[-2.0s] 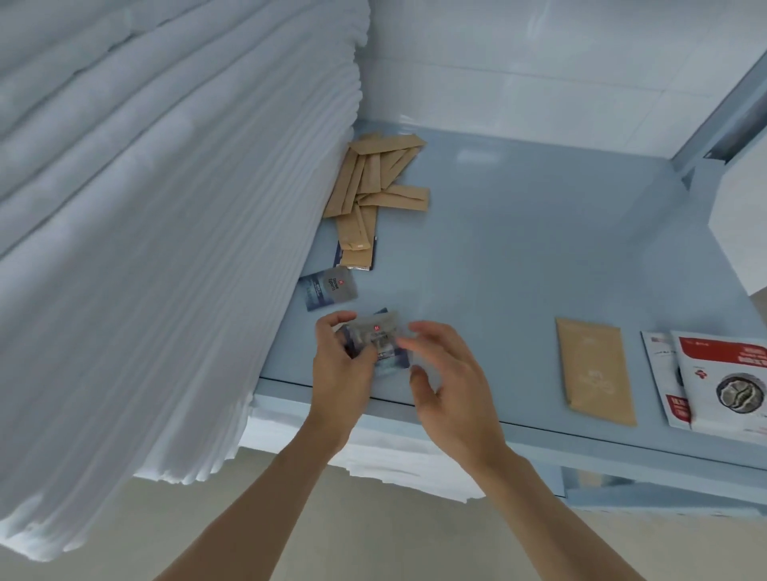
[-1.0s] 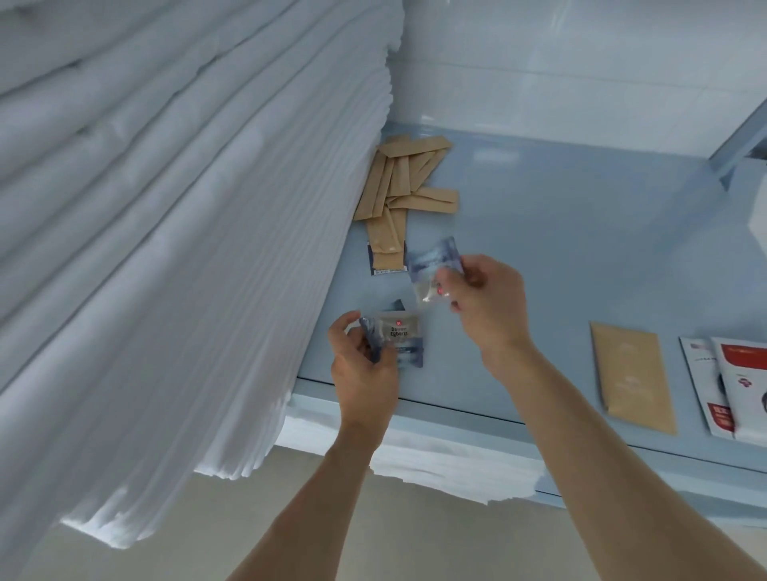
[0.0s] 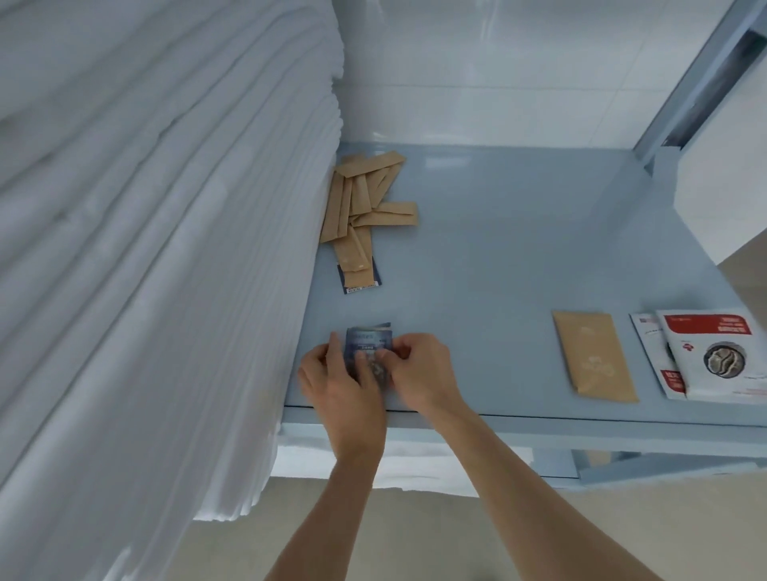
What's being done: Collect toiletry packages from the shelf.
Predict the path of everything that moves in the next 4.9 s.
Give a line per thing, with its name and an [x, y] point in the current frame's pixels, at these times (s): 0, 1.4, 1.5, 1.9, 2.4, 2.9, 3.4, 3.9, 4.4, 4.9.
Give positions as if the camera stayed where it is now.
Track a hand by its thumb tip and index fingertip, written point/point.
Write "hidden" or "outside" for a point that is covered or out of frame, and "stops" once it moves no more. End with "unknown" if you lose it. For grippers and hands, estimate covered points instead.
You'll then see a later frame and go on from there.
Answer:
stack of silver-blue sachets: [368, 352] [354, 362] stops
silver-blue sachet: [369, 349] hidden hidden [337, 369] hidden hidden hidden hidden hidden hidden
silver-blue sachet: [361, 279] [396, 293] [399, 294] [428, 318] [347, 333] [352, 347] [325, 357] stops
narrow brown grooming packet: [350, 250] [365, 257] [391, 265] [437, 279] [437, 293] [419, 298] [405, 321] [440, 343] [474, 350] [472, 343]
narrow brown grooming packet: [362, 261] [369, 263] [385, 270] [422, 284] [423, 299] [407, 306] [448, 330] [528, 335] [525, 336] [510, 348]
left hand: [357, 358]/[337, 336] [340, 324]/[360, 312] [356, 322]/[372, 306] [424, 314]/[395, 295] [346, 327]/[337, 316] [331, 348]/[343, 334] [408, 327]/[413, 326] [413, 302]/[497, 328] [479, 336]/[496, 327] [481, 331]/[509, 347]
right hand: [377, 349]/[379, 364] [382, 291]/[375, 270] [413, 291]/[402, 279] [445, 319]/[439, 312] [436, 318]/[435, 312] [418, 332]/[418, 324] [467, 347]/[448, 361] [521, 367]/[522, 388] [529, 373]/[516, 387] [524, 389]/[509, 396]

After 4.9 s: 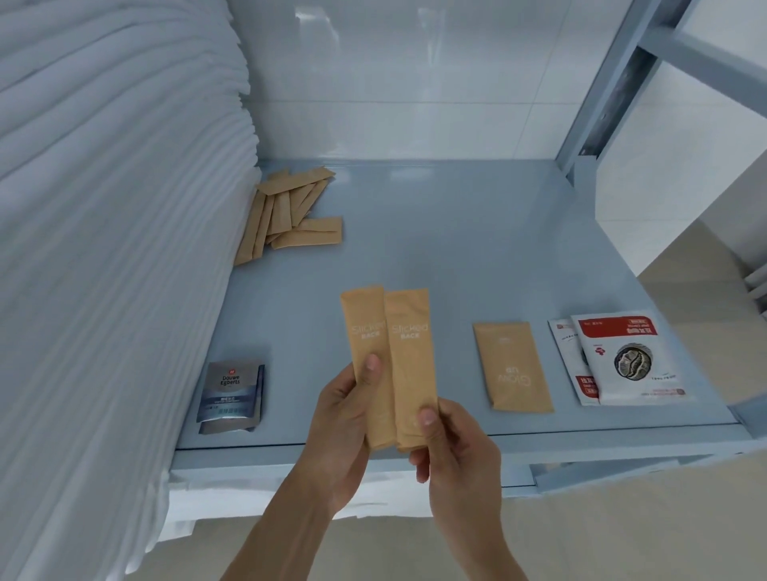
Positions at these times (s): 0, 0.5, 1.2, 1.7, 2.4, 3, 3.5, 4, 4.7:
narrow brown grooming packet: [369, 365] [404, 358] stops
narrow brown paper packet: [296, 181] [296, 181] [296, 181] [296, 181] [296, 181] [333, 192] [353, 222] [389, 201] [417, 335]
long brown toothbrush packet: [249, 228] [249, 228] [249, 228] [249, 228] [249, 228] [282, 228] [308, 243] [303, 272] [338, 355]
brown Stay Dry packet: [315, 232] [315, 232] [315, 232] [315, 232] [315, 232] [339, 256] [360, 280] [363, 275] [363, 275]
left hand: [375, 352]/[411, 366] [406, 351]/[416, 365] [360, 340]/[368, 333] [288, 274]/[278, 245] [300, 219]/[271, 196] [290, 218]/[278, 218] [306, 257]/[297, 254] [282, 278]/[289, 255] [353, 366]/[346, 338]
right hand: [425, 410]/[412, 419] [418, 393]/[411, 392] [422, 347]/[419, 333] [310, 281]/[318, 265] [294, 206]/[292, 178] [294, 202]/[289, 197] [325, 227]/[335, 214] [430, 220]/[413, 222] [421, 381]/[424, 368]

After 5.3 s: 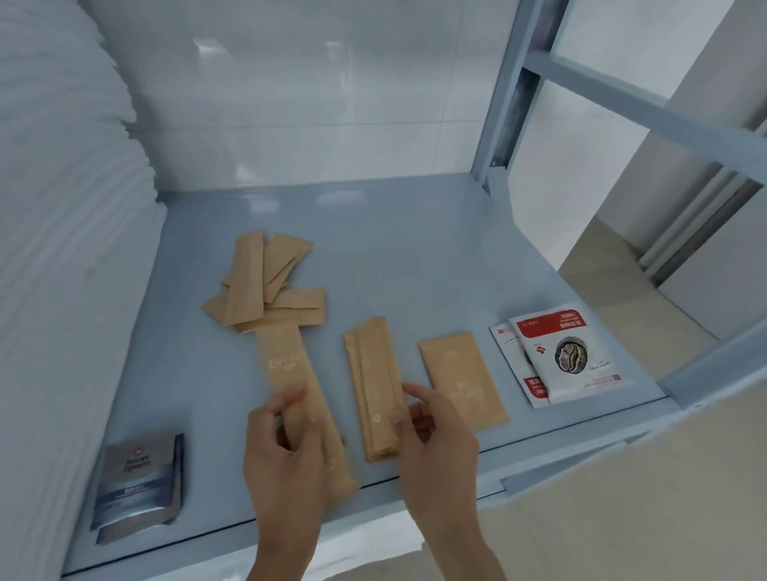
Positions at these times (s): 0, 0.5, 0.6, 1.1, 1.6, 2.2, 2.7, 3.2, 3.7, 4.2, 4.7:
long brown toothbrush packet: [304, 413] [279, 414] [272, 419] [245, 414] stops
long brown toothbrush packet: [246, 278] [246, 278] [246, 278] [246, 278] [241, 271] [203, 264] [286, 442] [274, 428] [272, 421] stops
bunch of small brown packets: [264, 281] [264, 281] [264, 281] [264, 281] [264, 281] [264, 281] [264, 281] [264, 281] [264, 281] [253, 274] [251, 267]
left hand: [313, 414]/[302, 385] [300, 427]/[295, 386] [294, 432]/[287, 392] [259, 419]/[258, 392] [271, 290]/[253, 283] [205, 311]/[194, 295] [280, 442]/[279, 440] [276, 432]/[262, 422] [255, 365]/[265, 349] [280, 271]/[264, 240] [262, 272]/[256, 272]
right hand: [394, 409]/[394, 385] [399, 408]/[407, 387] [405, 399]/[403, 377] [327, 350]/[315, 329] [292, 320]/[277, 319] [294, 303]/[287, 305] [288, 381]/[285, 393] [273, 379]/[283, 356] [300, 328]/[293, 306] [283, 318]/[284, 298] [347, 315]/[345, 310]

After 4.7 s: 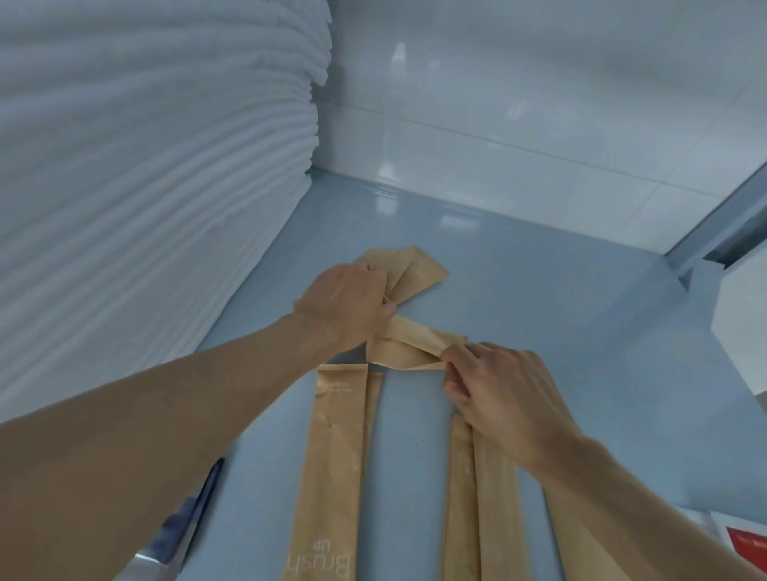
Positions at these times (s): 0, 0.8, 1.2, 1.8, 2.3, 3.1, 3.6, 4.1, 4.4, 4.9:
brown Stay Dry packet: [417, 346] [493, 357] [489, 457] outside [624, 562] stops
bunch of small brown packets: [374, 281] [448, 339] outside outside outside [267, 376] [224, 403] hidden hidden hidden
brown Glow Up packet: [417, 273] [417, 273] [417, 273] [417, 273] [417, 273] [417, 273] [389, 293] [389, 438] outside outside
left hand: [382, 289]/[374, 285] [431, 327]/[449, 301] [453, 473]/[459, 418] [456, 491]/[454, 429] [489, 504]/[484, 446] [298, 345]/[292, 324] [279, 368]/[283, 349] [369, 397]/[406, 380] outside outside
right hand: [461, 386]/[463, 381] [502, 401]/[504, 387] [512, 494]/[516, 494] outside outside [396, 323]/[410, 272] [411, 368]/[412, 353] [440, 532]/[430, 513] outside outside

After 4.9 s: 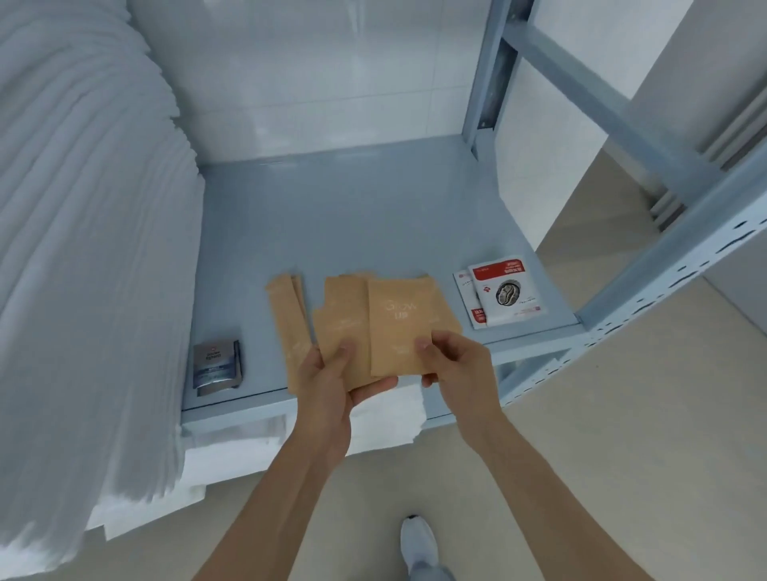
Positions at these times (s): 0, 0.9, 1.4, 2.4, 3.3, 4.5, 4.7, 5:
bunch of small brown packets: [348, 332] [348, 297] [340, 254] [415, 305] [368, 320] [230, 272] [226, 279] [222, 279]
brown Glow Up packet: [401, 327] [444, 281] [486, 236] [491, 256] [391, 307] hidden hidden hidden
left hand: [351, 342]/[353, 329] [364, 306]/[344, 295] [332, 268]/[332, 268] [382, 345]/[421, 291] [409, 375]/[363, 319] [207, 304]/[222, 293] [208, 311]/[220, 290] [197, 274]/[207, 265]
right hand: [422, 340]/[417, 347] [437, 272]/[430, 284] [498, 230]/[501, 252] [506, 251]/[504, 222] [392, 319]/[388, 292] [236, 268]/[248, 252] [250, 256]/[248, 236] [332, 224]/[320, 208]

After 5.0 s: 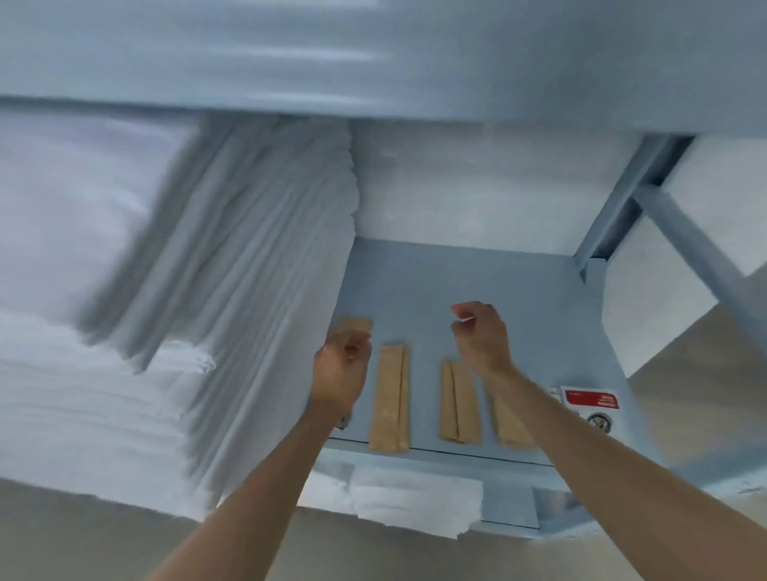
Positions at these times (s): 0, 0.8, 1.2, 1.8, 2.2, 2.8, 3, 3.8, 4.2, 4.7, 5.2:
stack of silver-blue sachets: [344, 420] [344, 420] [344, 420] [344, 420] hidden hidden hidden [343, 406] [347, 403] [339, 398] [445, 455]
bunch of small brown packets: [354, 328] [354, 328] [354, 328] [354, 328] [354, 328] [354, 328] [354, 328] [345, 337] [348, 338] [373, 326] [457, 391]
left hand: [363, 345]/[369, 339] outside unknown

